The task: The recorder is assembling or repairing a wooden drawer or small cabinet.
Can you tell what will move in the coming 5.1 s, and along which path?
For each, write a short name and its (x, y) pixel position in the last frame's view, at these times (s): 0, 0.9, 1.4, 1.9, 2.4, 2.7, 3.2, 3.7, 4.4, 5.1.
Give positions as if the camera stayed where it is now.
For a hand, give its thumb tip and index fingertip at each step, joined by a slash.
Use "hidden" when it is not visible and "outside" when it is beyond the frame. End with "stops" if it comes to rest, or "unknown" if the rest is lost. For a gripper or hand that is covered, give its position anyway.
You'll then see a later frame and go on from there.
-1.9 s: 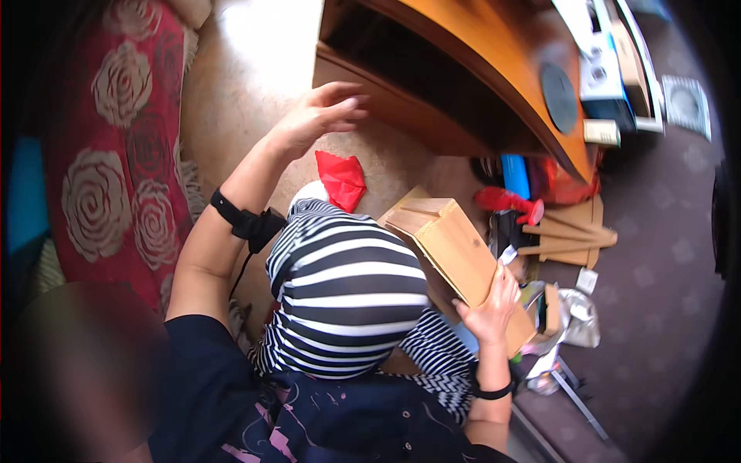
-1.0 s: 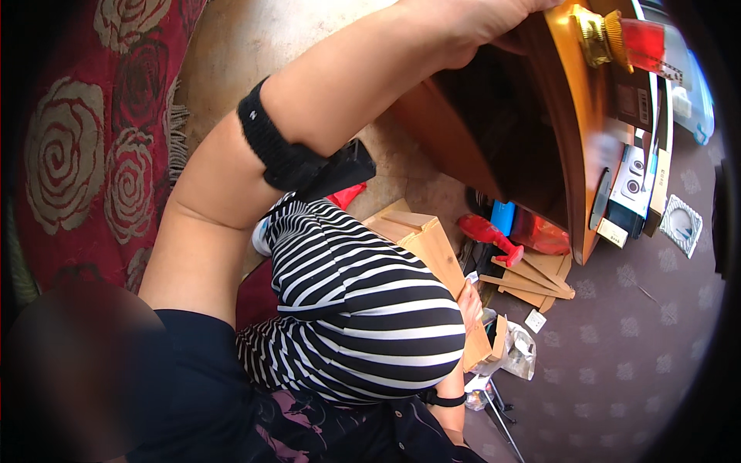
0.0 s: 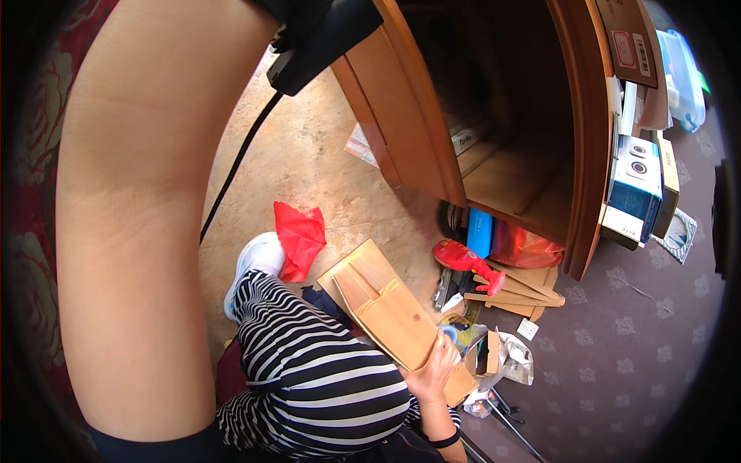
light wooden drawer: (391, 324) (399, 316) (402, 329) (411, 341) (413, 345) (414, 347) (413, 341) stops
orange-brown wooden cabinet: (486, 122) (486, 122) (486, 122) (511, 89) (521, 95) (510, 86) (501, 71) (450, 37) outside (459, 32)
right hand: (401, 363)/(441, 331) (400, 360)/(442, 333) (394, 351)/(432, 325) (395, 343)/(429, 317) (400, 343)/(432, 319) (399, 347)/(429, 325) (396, 342)/(429, 319) stops

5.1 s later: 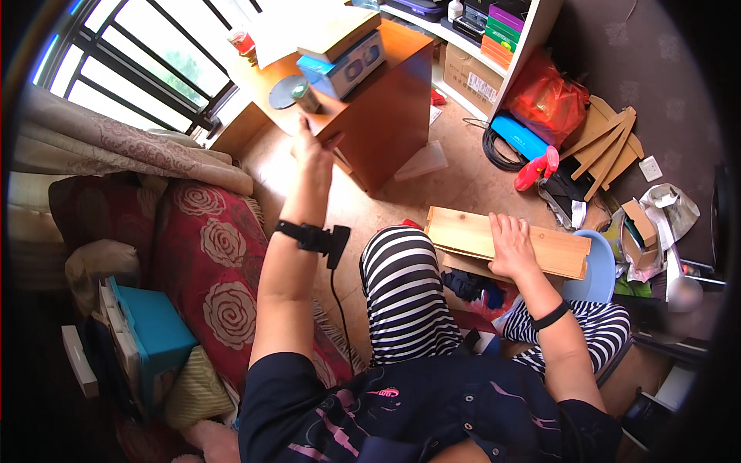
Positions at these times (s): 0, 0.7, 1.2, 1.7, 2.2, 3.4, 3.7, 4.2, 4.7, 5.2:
light wooden drawer: (504, 247) (503, 246) (506, 245) (424, 226) (364, 212) (378, 216) (383, 224) stops
orange-brown wooden cabinet: (336, 104) (364, 80) (419, 95) stops
left hand: (298, 111)/(308, 119) (407, 69)/(426, 91) (278, 145)/(285, 144) (259, 229)/(266, 221) (281, 219)/(302, 223) (325, 238)/(326, 239) (327, 236)/(326, 239) (333, 231)/(336, 237) stops
right hand: (497, 256)/(494, 216) (496, 251)/(493, 212) (500, 249)/(494, 206) (451, 234)/(461, 167) (395, 210)/(394, 149) (398, 177)/(395, 179) (406, 194)/(404, 187) (403, 199)/(404, 176) (401, 201)/(404, 174) (405, 191)/(408, 175)

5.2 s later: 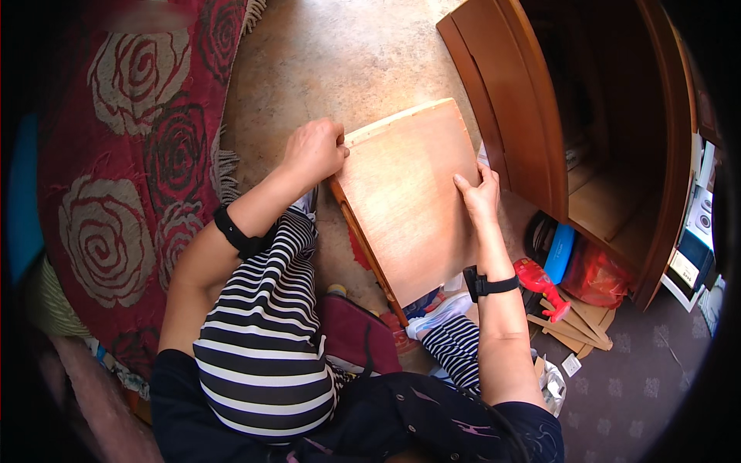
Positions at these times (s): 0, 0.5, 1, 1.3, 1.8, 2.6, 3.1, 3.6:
left hand: (343, 152)/(335, 146) (341, 152)/(337, 146) (341, 150)/(336, 144) (337, 148)/(337, 141) (377, 190)/(397, 172) (372, 211)/(424, 173) (371, 209)/(421, 172) (366, 203)/(418, 166)
right hand: (455, 178)/(474, 163) (451, 176)/(471, 160) (448, 174)/(466, 157) (447, 172)/(470, 157) (441, 170)/(466, 154) (400, 239)/(424, 183) (429, 259)/(464, 210) (397, 277)/(423, 237)

